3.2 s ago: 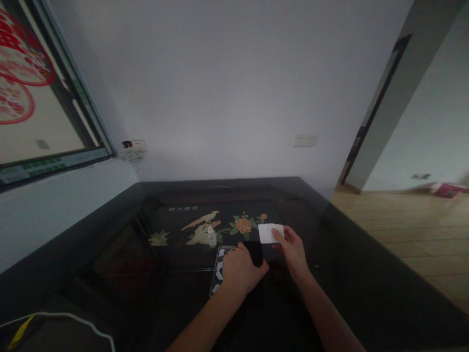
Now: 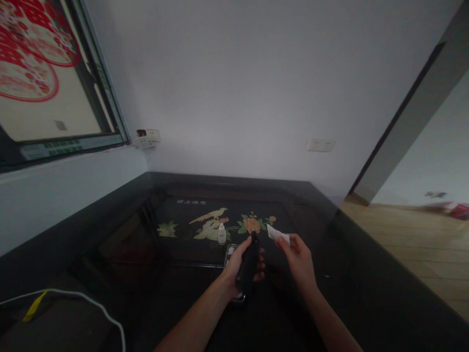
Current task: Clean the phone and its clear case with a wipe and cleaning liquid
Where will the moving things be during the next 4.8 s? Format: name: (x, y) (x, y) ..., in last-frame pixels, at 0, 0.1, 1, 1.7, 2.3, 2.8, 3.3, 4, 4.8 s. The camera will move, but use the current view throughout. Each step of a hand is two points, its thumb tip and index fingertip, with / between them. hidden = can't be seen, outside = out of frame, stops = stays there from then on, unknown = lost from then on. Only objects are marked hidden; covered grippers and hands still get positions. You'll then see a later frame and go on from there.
white wipe: (278, 235) (276, 235) (261, 270) (262, 247) (267, 322) (288, 291) (264, 298) (282, 296) (284, 298)
left hand: (249, 237)/(263, 251) (249, 238)/(266, 252) (244, 236)/(262, 244) (248, 237)/(263, 245) (245, 236)/(258, 244) (248, 235)/(251, 240) (246, 235)/(252, 241) (251, 236)/(251, 243) (247, 233)/(249, 238)
right hand: (279, 237)/(281, 239) (276, 240)/(278, 241) (267, 262)/(268, 262) (264, 255)/(261, 252) (274, 325)/(269, 320) (290, 303)/(293, 303) (273, 316)/(260, 308) (295, 317)/(281, 306) (295, 312)/(282, 300)

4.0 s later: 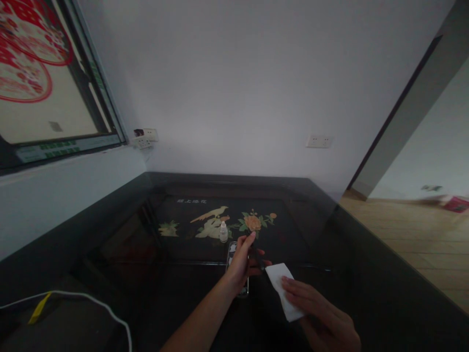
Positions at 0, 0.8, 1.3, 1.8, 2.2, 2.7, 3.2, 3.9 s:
black smartphone: (259, 261) (256, 262) (254, 258) (255, 259) (256, 266) (263, 260) (270, 251) (266, 256)
clear patterned phone case: (236, 269) (236, 269) (236, 269) (236, 269) (236, 269) (236, 269) (236, 269) (264, 271)
white wipe: (285, 290) (287, 292) (297, 269) (302, 268) stops
left hand: (253, 233)/(253, 240) (249, 230)/(251, 236) (249, 229)/(252, 235) (257, 235)/(259, 237) (263, 243)/(256, 235) (256, 238)/(251, 239) (231, 259)/(225, 266) (237, 259)/(237, 254)
right hand: (299, 310)/(285, 300) (298, 306)/(285, 294) (307, 283)/(294, 265) (283, 269)/(274, 261) (262, 258)/(252, 250) (263, 247)/(256, 247) (273, 237)/(259, 246) (269, 241)/(256, 247)

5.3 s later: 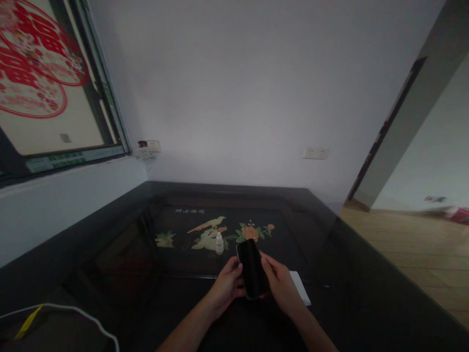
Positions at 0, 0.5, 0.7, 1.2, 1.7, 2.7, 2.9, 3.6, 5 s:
clear patterned phone case: (248, 271) (248, 271) (246, 271) (244, 273) (243, 272) (252, 279) (256, 277) (248, 268) (241, 277)
left hand: (245, 263)/(245, 262) (245, 261)/(244, 265) (244, 260)/(244, 263) (239, 258)/(238, 266) (241, 260)/(240, 265) (248, 264)/(247, 271) (252, 279)/(256, 282) (251, 279)/(251, 276) (237, 258)/(238, 268)
right hand: (261, 259)/(254, 251) (260, 260)/(257, 257) (259, 262)/(259, 258) (256, 265)/(251, 271) (256, 267)/(251, 273) (264, 255)/(261, 259) (266, 253)/(265, 257) (258, 265)/(253, 262) (256, 301)/(246, 268)

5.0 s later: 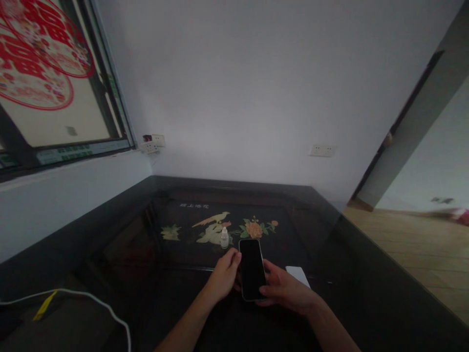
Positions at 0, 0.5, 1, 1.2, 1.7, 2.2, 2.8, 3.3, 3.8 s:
black smartphone: (253, 269) (253, 275) (253, 277) (253, 278) (253, 279) (253, 281) stops
clear patterned phone case: (253, 271) (253, 276) (253, 279) (253, 280) (253, 281) stops
left hand: (243, 252)/(243, 262) (244, 255)/(244, 265) (246, 259)/(246, 258) (246, 259)/(246, 255) (249, 266)/(248, 258) (249, 268)/(246, 259) (248, 269)/(242, 254) (247, 267)/(241, 255) (244, 263)/(240, 254)
right hand: (263, 294)/(251, 263) (260, 264)/(255, 262) (259, 266)/(259, 250) (259, 267)/(259, 250) (257, 267)/(258, 253) (260, 267)/(257, 255) (260, 270)/(258, 255) (260, 269)/(258, 256) (261, 265)/(260, 254)

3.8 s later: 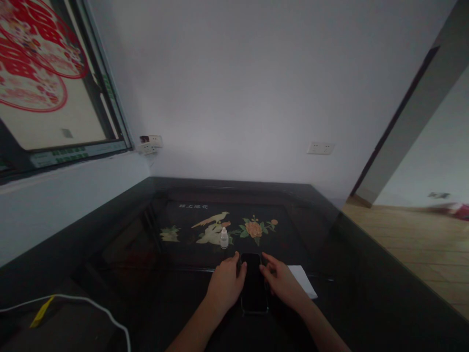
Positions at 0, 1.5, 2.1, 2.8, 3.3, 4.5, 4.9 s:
black smartphone: (254, 283) (255, 285) (257, 286) (256, 285) (257, 286) (255, 267) (258, 261)
clear patterned phone case: (254, 284) (255, 287) (257, 288) (256, 286) (257, 287) (255, 268) (258, 263)
left hand: (244, 263)/(241, 254) (261, 269)/(242, 254) (265, 267)/(246, 249) (263, 266)/(244, 248) (264, 264)/(246, 255) (255, 245)/(246, 237) (245, 239)/(250, 235)
right hand: (261, 264)/(260, 254) (271, 250)/(267, 251) (271, 251)/(265, 253) (267, 253)/(264, 257) (265, 255)/(265, 264) (264, 256)/(257, 260) (268, 251)/(260, 257)

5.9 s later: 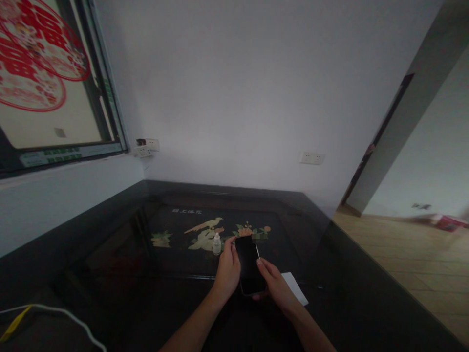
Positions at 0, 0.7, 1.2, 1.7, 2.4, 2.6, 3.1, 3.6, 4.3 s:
clear patterned phone case: (250, 266) (250, 267) (250, 269) (250, 270) (251, 269) (253, 268) (250, 275) (242, 272) (253, 262)
left hand: (233, 244)/(237, 238) (236, 241)/(239, 237) (235, 242)/(240, 236) (236, 242)/(241, 240) (235, 239)/(242, 240) (239, 240)/(246, 238) (236, 241)/(251, 241) (238, 241)/(250, 243) (257, 264)/(256, 244)

